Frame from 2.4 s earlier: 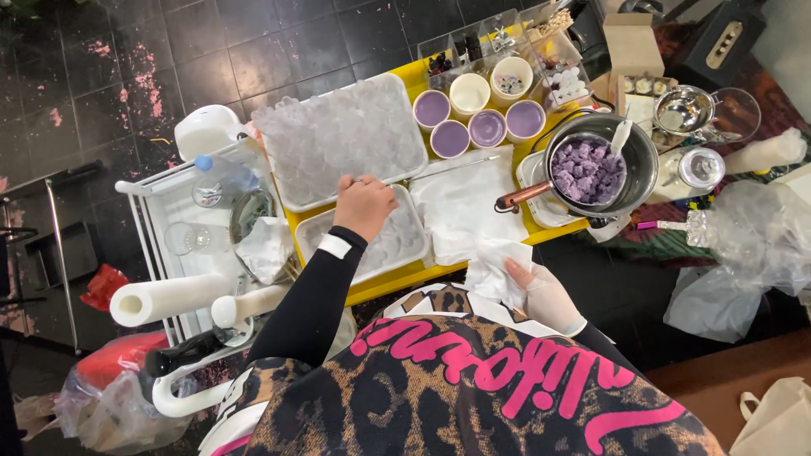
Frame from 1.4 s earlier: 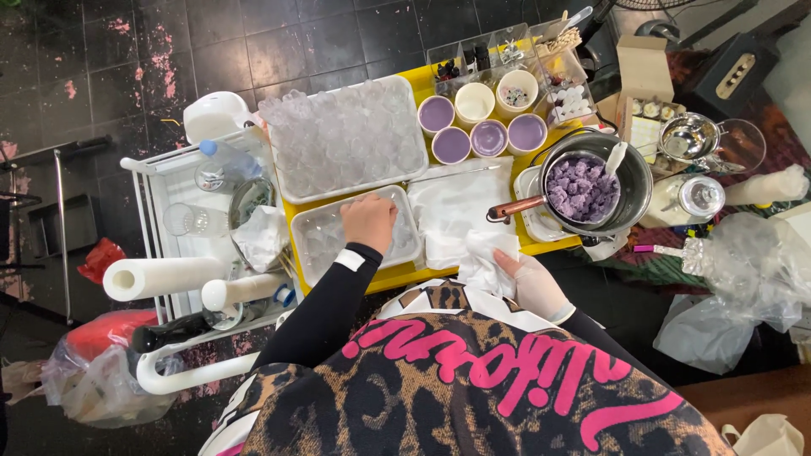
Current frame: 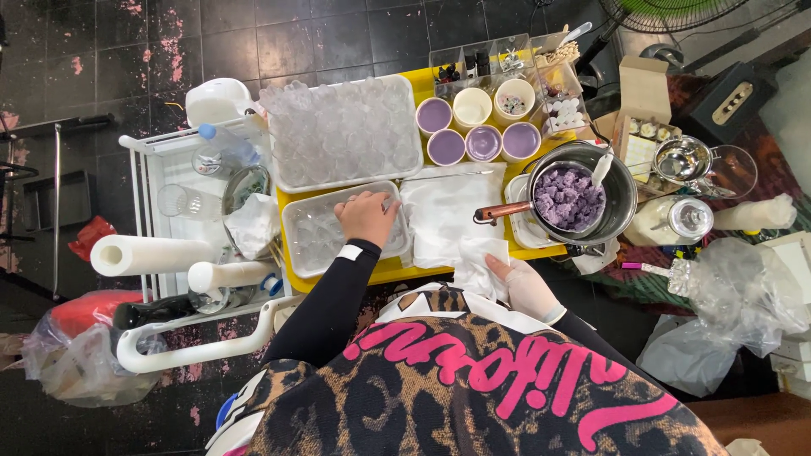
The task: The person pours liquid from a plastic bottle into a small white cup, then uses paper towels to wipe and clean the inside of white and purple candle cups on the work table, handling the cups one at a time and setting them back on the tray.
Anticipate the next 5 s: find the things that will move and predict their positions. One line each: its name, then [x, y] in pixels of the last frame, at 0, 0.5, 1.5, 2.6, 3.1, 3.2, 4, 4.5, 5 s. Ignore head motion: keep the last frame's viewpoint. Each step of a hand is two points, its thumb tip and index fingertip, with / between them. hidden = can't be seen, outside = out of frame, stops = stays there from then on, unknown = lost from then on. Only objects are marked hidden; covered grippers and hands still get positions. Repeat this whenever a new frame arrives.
white paper towel: [479, 267] [480, 267] [473, 262] [422, 268] [414, 272] [408, 278] [430, 254] [434, 265] [431, 262]
translucent ice-like cube: hidden hidden [342, 217] [379, 248] hidden hidden hidden hidden hidden
left hand: [398, 205]/[388, 199] [391, 224]/[382, 220] [359, 211]/[356, 211] [383, 253]/[373, 232] [369, 261]/[368, 211] [369, 257]/[371, 207] [418, 270]/[405, 245] [415, 265]/[415, 249] [406, 251]/[416, 252]
right hand: [490, 257]/[475, 257] [491, 254]/[475, 256] [486, 253]/[470, 256] [437, 256]/[420, 260] [419, 289]/[404, 259] [410, 297]/[397, 279] [432, 268]/[422, 267] [432, 277]/[425, 266] [440, 278]/[428, 267]

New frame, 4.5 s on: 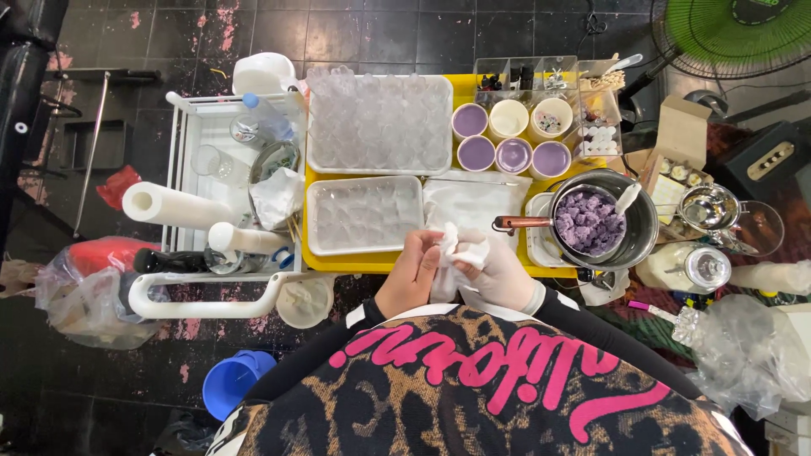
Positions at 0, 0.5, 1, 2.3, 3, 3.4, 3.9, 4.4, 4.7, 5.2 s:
white paper towel: [456, 256] [453, 253] [467, 263] [468, 253] [459, 256] [461, 248] [455, 245] [480, 256] [486, 258] [490, 253]
translucent ice-like cube: hidden hidden [447, 248] hidden [440, 240] [435, 246] [408, 238] [410, 223] [412, 219] hidden
left hand: [438, 252]/[440, 237] [431, 239]/[439, 242] [447, 257]/[448, 235] [446, 251]/[446, 227] [440, 252]/[444, 230] [441, 260]/[436, 226] [416, 251]/[408, 231] [423, 221]/[414, 216] [432, 222]/[413, 217] [424, 206]/[409, 214]
right hand: [453, 266]/[447, 255] [460, 269]/[451, 256] [472, 253]/[458, 251] [459, 260]/[450, 247] [459, 255]/[443, 245] [449, 268]/[452, 255] [468, 244]/[451, 236] [503, 261]/[492, 252] [511, 264]/[498, 257] [499, 254]/[492, 252]

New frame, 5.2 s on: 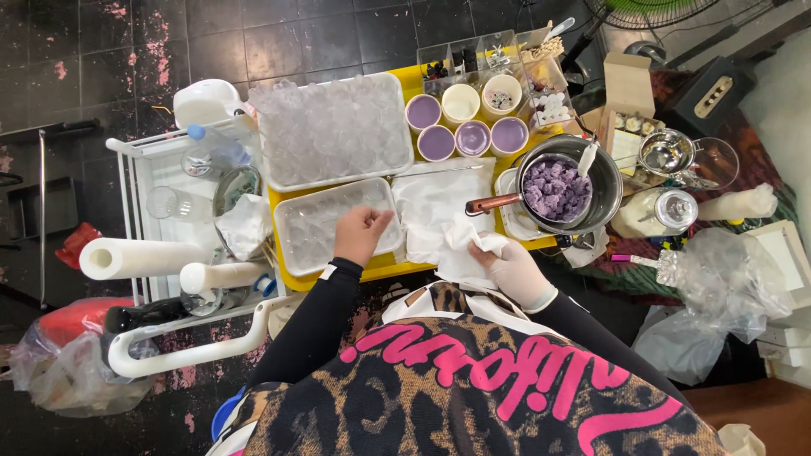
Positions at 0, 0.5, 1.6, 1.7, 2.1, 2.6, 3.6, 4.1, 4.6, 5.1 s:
white paper towel: [464, 250] [464, 261] [466, 259] [465, 259] [459, 256] [417, 240] [411, 262] [427, 268] [428, 267] [421, 267]
translucent ice-like cube: hidden hidden hidden hidden [343, 222] [367, 253] [392, 258] [405, 261] [404, 256] [403, 252]
left hand: [390, 213]/[378, 224] [390, 225]/[384, 211] [356, 228]/[360, 222] [358, 229]/[360, 226] [354, 226]/[353, 224] [352, 267]/[356, 262] [389, 250]/[401, 239] [414, 272]/[403, 252] [404, 252]/[406, 244] [399, 239]/[412, 243]
right hand: [472, 249]/[466, 247] [472, 252]/[465, 256] [475, 251]/[468, 254] [475, 251]/[468, 254] [465, 251]/[459, 254] [421, 249]/[413, 240] [419, 277]/[403, 266] [439, 249]/[416, 254] [430, 274]/[420, 264] [438, 269]/[412, 260]

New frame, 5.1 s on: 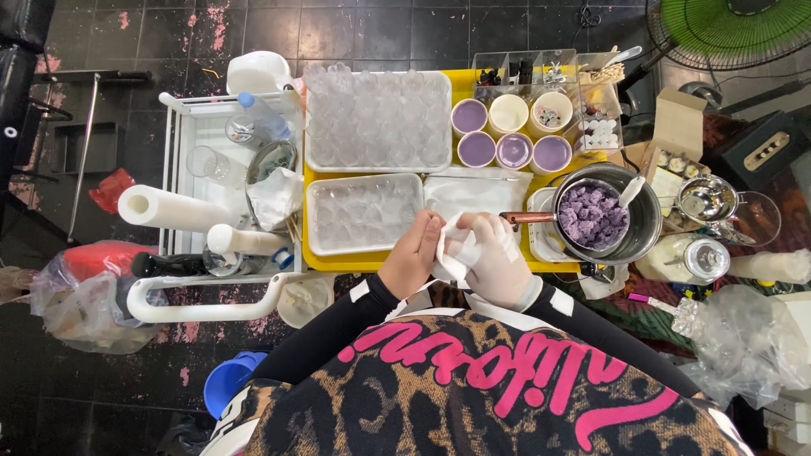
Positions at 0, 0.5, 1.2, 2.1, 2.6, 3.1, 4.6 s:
white paper towel: [450, 253] [450, 250] [443, 246] [437, 263] [439, 254] [446, 257] [462, 233]
left hand: [436, 221]/[445, 229] [427, 225]/[433, 227] [425, 224]/[428, 224] [423, 223]/[429, 239] [428, 222]/[425, 234] [438, 226]/[439, 226] [428, 251]/[426, 225]
right hand: [465, 259]/[444, 245] [447, 246]/[439, 240] [443, 248]/[438, 240] [456, 266]/[434, 254] [450, 264]/[437, 246] [455, 259]/[444, 250] [455, 237]/[451, 232]

